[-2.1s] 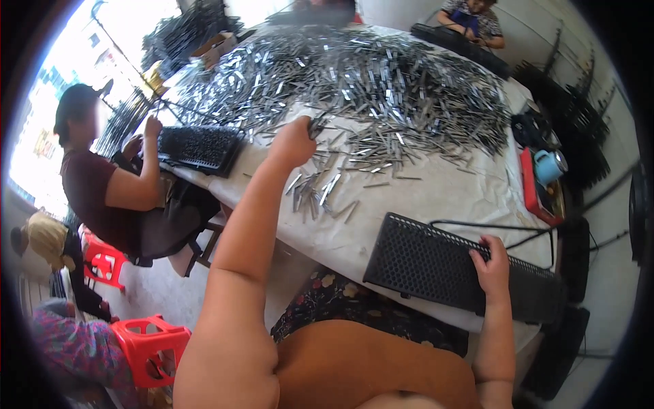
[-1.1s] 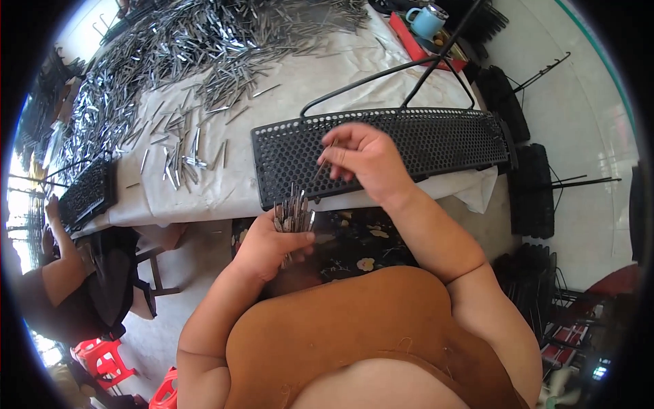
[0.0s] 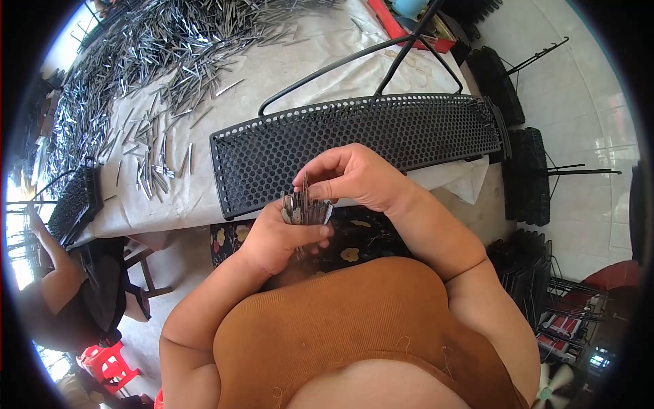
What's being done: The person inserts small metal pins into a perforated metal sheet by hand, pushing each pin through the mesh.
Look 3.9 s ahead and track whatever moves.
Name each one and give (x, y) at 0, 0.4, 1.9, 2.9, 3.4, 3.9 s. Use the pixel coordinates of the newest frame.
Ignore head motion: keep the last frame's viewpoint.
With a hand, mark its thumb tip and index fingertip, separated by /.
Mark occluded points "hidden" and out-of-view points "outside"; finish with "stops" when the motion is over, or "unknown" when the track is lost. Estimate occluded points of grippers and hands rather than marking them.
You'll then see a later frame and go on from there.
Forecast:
thin metal pin: (306, 190) (346, 144) hidden hidden hidden hidden
few thin metal pins: hidden hidden hidden (332, 180) (387, 91) hidden
right hand: (311, 191)/(299, 181) (350, 119)/(351, 114) (382, 95)/(390, 91) (335, 162)/(333, 160) (391, 88)/(399, 82) (378, 101)/(381, 96)

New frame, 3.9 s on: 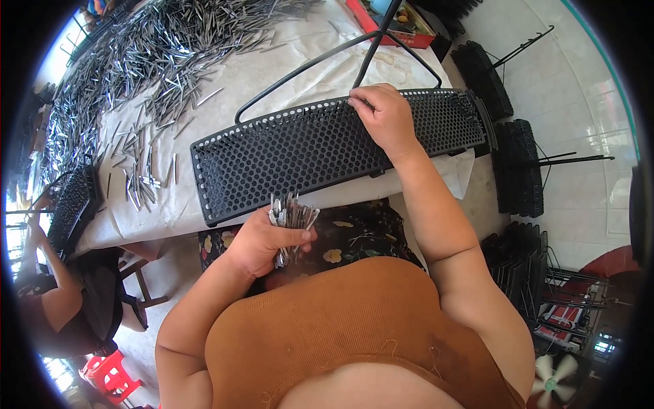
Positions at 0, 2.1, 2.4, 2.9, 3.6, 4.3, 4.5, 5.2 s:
right hand: (353, 101)/(355, 95) (329, 131)/(331, 112) (330, 140)/(330, 134) (371, 106)/(365, 91) (376, 90)/(372, 80) (363, 86)/(364, 85) (367, 82)/(371, 80) (355, 102)/(364, 98)

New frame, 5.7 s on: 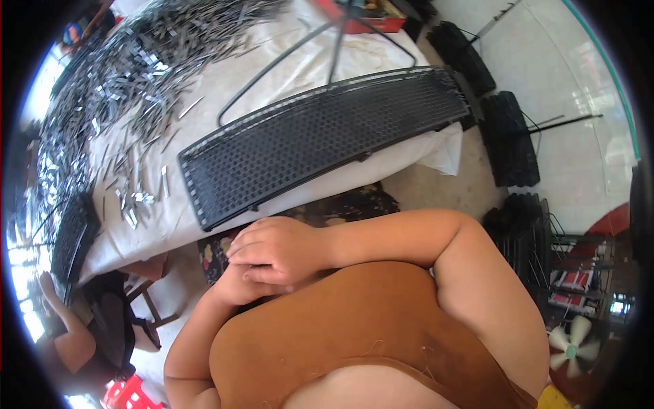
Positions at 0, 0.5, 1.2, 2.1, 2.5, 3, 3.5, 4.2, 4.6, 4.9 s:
bundle of metal pins: hidden hidden (187, 234) (187, 236) (191, 235) (191, 237) (188, 241) (202, 238) stops
few thin metal pins: hidden hidden hidden (192, 206) (194, 154) hidden hidden hidden hidden hidden
left hand: (286, 285)/(282, 248) (264, 288)/(259, 260) (200, 235)/(201, 229) (203, 236)/(205, 229) (207, 235)/(208, 231) (207, 237)/(207, 232) (206, 242)/(206, 234) (221, 241)/(220, 236) stops
right hand: (250, 278)/(235, 262) (224, 290)/(207, 271) (184, 162)/(182, 149) (188, 186)/(188, 177) (201, 147)/(198, 144) (193, 153)/(187, 148) (196, 218)/(191, 207) (206, 135)/(206, 130) (210, 142)/(207, 136) (202, 150)/(196, 143)

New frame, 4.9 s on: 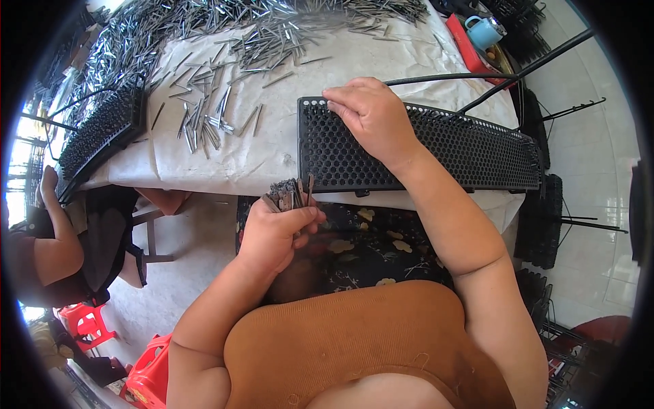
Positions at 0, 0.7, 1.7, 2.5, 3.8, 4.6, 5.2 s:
bundle of metal pins: (289, 198) (292, 195) (300, 195) (301, 196) (303, 194) (311, 204) (312, 198)
left hand: (315, 209)/(313, 205) (320, 203)/(322, 190) (325, 204)/(324, 203) (325, 204)/(324, 203) (326, 208)/(325, 202) (333, 214)/(339, 199) (334, 206)/(340, 196)
right hand: (333, 107)/(330, 97) (315, 193)/(309, 181) (353, 101)/(357, 90) (354, 103)/(352, 85) (370, 99)/(368, 89) (335, 209)/(324, 200) (342, 185)/(337, 172)

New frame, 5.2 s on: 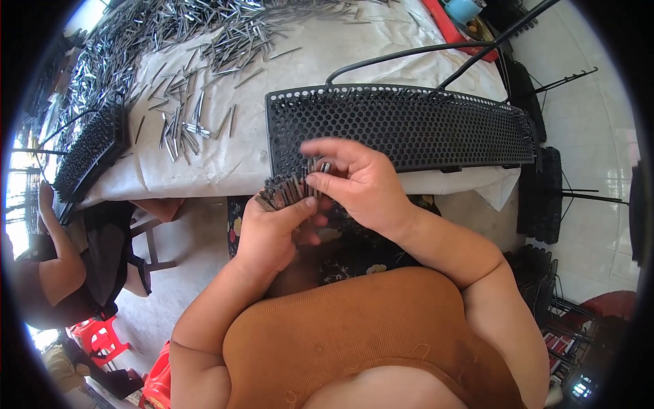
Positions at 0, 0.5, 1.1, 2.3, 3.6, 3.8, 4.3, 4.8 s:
right hand: (314, 177)/(308, 164) (371, 89)/(373, 78) (357, 83)/(356, 72) (359, 83)/(357, 70) (375, 80)/(372, 68) (379, 79)/(376, 66) (379, 79)/(376, 68) (377, 86)/(372, 74)

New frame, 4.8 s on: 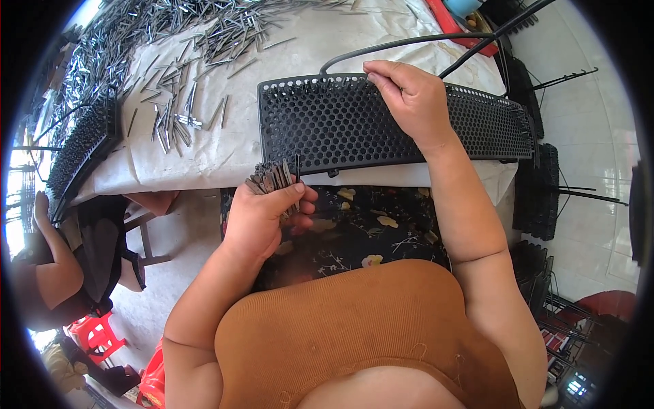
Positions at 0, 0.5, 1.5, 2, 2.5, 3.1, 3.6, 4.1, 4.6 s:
bundle of metal pins: (274, 180) (275, 180) (275, 180) (274, 181) (283, 182) (296, 185) (305, 183) stops
left hand: (299, 186)/(299, 183) (300, 182)/(301, 182) (300, 183)/(300, 182) (299, 184)/(299, 182) (308, 186)/(308, 186) (326, 195)/(327, 178) (328, 184)/(330, 180) (332, 186)/(334, 186) (332, 186)/(332, 185)
right hand: (373, 76)/(368, 64) (379, 73)/(376, 58) (389, 76)/(384, 60) (382, 79)/(377, 65) (371, 82)/(369, 64) (322, 186)/(314, 174) (345, 152)/(339, 138) (405, 75)/(407, 60) (401, 78)/(402, 64)

